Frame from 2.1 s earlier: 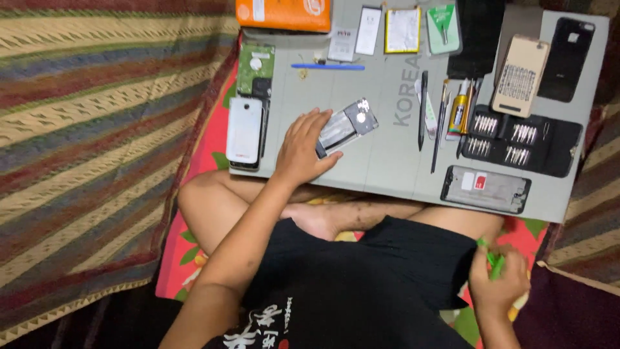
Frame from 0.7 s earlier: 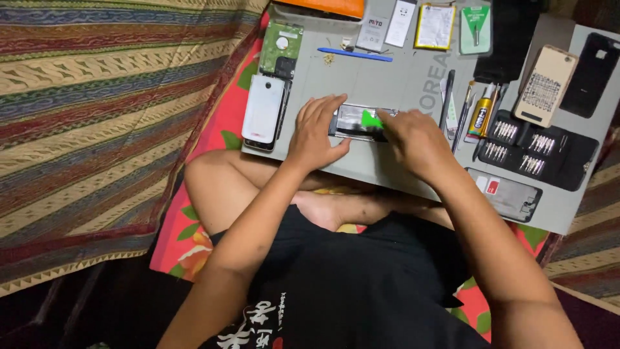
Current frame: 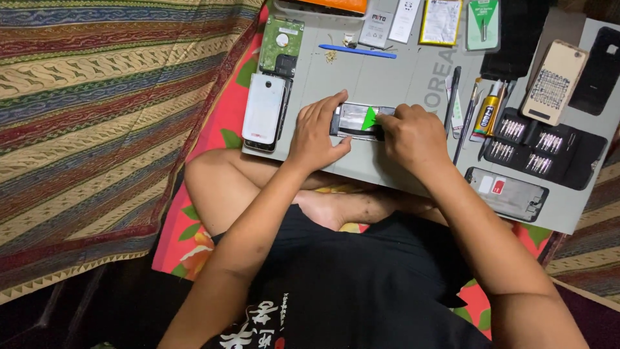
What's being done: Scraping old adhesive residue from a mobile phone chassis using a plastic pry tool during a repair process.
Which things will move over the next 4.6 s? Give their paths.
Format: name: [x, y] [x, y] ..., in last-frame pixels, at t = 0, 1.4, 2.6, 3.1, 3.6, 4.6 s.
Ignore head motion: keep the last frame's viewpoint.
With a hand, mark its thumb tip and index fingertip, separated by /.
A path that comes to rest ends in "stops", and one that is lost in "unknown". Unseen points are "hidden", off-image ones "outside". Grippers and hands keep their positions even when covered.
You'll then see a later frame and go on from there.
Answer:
open gray phone chassis: [364, 122] [363, 121] [363, 120] [366, 120] [365, 105] [365, 107]
green plastic pry tool: [382, 123] [362, 118] [387, 117] [425, 108] [377, 125] [374, 113]
left hand: [348, 139]/[345, 93] [349, 140]/[346, 93] [348, 137]/[348, 95] [350, 137]/[348, 97] [361, 148]/[347, 93] [362, 148]/[348, 96]
right hand: [391, 123]/[383, 120] [371, 126]/[363, 119] [398, 117]/[396, 121] [430, 124]/[427, 98] [381, 134]/[378, 120] [381, 119]/[378, 112]

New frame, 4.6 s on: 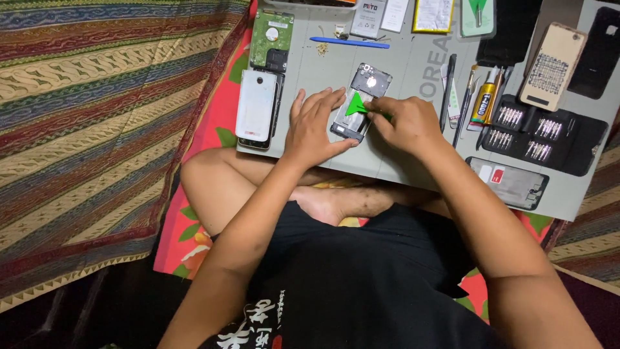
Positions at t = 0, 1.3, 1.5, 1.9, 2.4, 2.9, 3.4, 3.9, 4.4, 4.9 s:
green plastic pry tool: [370, 109] [370, 109] [372, 110] [370, 112] [370, 116] [367, 118] [374, 130] [374, 121] [378, 116] [378, 116]
left hand: [359, 144]/[343, 92] [359, 144]/[345, 93] [360, 143]/[346, 93] [358, 144]/[345, 95] [359, 145]/[346, 96] [357, 145]/[346, 96] [360, 145]/[352, 103] stops
right hand: [377, 114]/[374, 107] [374, 114]/[372, 108] [375, 118]/[374, 111] [375, 119]/[370, 112] [372, 121]/[369, 115] [370, 123]/[369, 117] [380, 136]/[377, 129] [376, 125]/[377, 121] [386, 120]/[384, 117] [385, 119]/[382, 118]

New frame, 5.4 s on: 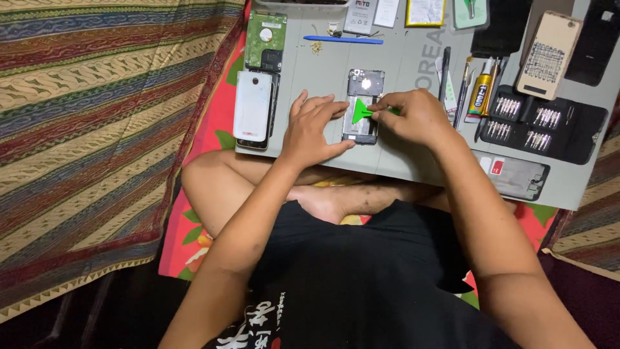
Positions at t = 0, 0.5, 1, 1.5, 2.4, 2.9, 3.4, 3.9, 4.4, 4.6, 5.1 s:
open gray phone chassis: [363, 107] [364, 106] [362, 101] [356, 93] stops
green plastic pry tool: [376, 111] [376, 114] [381, 117] [390, 112] [364, 109] [363, 105] [358, 101] [357, 101] [358, 102] [362, 103] [374, 111]
left hand: [356, 144]/[347, 105] [356, 142]/[347, 101] [359, 90]/[364, 66] [340, 92]/[325, 64] [335, 87]/[325, 72] stops
right hand: [381, 117]/[378, 114] [380, 119]/[377, 113] [384, 126]/[386, 112] [394, 118]/[395, 107] [373, 117]/[367, 108] [372, 113]/[369, 106] [366, 109]/[360, 103] [365, 107]/[360, 101] [365, 107]/[361, 101] [369, 109]/[364, 103] [382, 116]/[378, 109]

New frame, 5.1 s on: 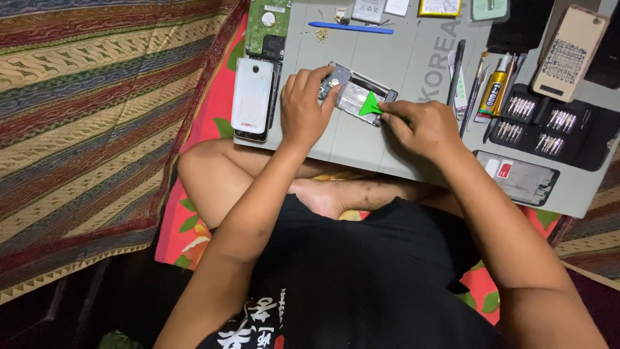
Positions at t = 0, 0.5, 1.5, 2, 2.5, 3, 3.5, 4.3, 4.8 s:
green plastic pry tool: [382, 111] [389, 114] [420, 103] [379, 112] [379, 111] [384, 110] [400, 110] [410, 120] [421, 110]
left hand: [340, 86]/[331, 70] [335, 87]/[328, 69] [366, 112]/[362, 80] [370, 117]/[363, 83] [370, 122]/[355, 72] [368, 118]/[352, 73] [367, 110]/[352, 72] [369, 109]/[354, 72] [372, 119]/[354, 71]
right hand: [389, 117]/[386, 110] [398, 115]/[396, 110] [414, 113]/[410, 109] [373, 115]/[384, 112] [372, 115]/[383, 110] [375, 114]/[383, 109] [394, 109]/[398, 94] [399, 105]/[403, 97] [407, 101]/[413, 96]

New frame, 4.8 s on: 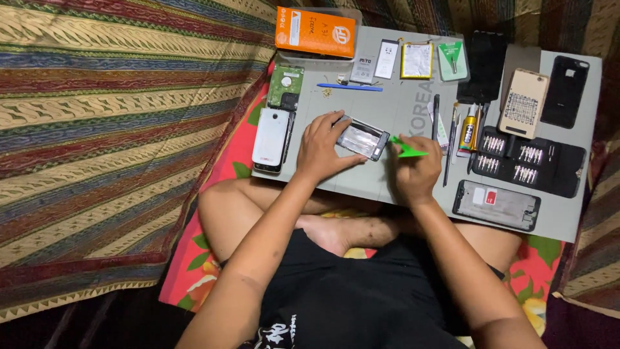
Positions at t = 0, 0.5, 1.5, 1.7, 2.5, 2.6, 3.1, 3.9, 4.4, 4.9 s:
green plastic pry tool: [407, 149] [381, 142] [371, 145] stops
right hand: [395, 143]/[399, 139] [372, 145]/[377, 138] [361, 146]/[365, 141] [363, 142]/[366, 137] [362, 141]/[364, 138] [361, 139]/[365, 135] [358, 141]/[361, 138] [360, 137]/[364, 135] stops

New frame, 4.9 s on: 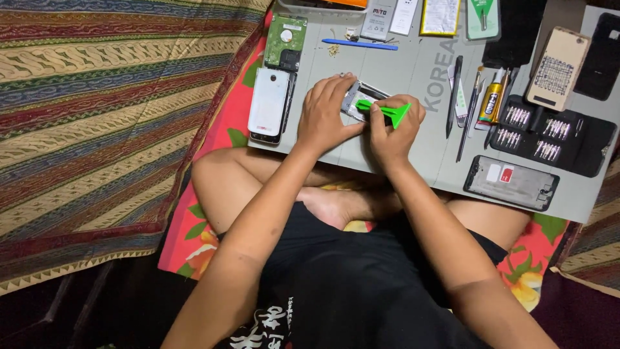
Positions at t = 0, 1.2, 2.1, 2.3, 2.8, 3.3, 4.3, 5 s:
green plastic pry tool: [384, 111] [376, 116] [399, 123] [402, 124] [411, 120] [391, 118] [407, 125] [407, 114]
left hand: [369, 124]/[355, 79] [355, 124]/[355, 81] [371, 127]/[353, 80] stops
right hand: [373, 103]/[377, 105] [364, 109]/[367, 111] [386, 118]/[393, 120] [389, 116]/[397, 121] [403, 116]/[404, 120] [381, 116]/[384, 113] [394, 118]/[399, 122] [393, 112]/[397, 111]

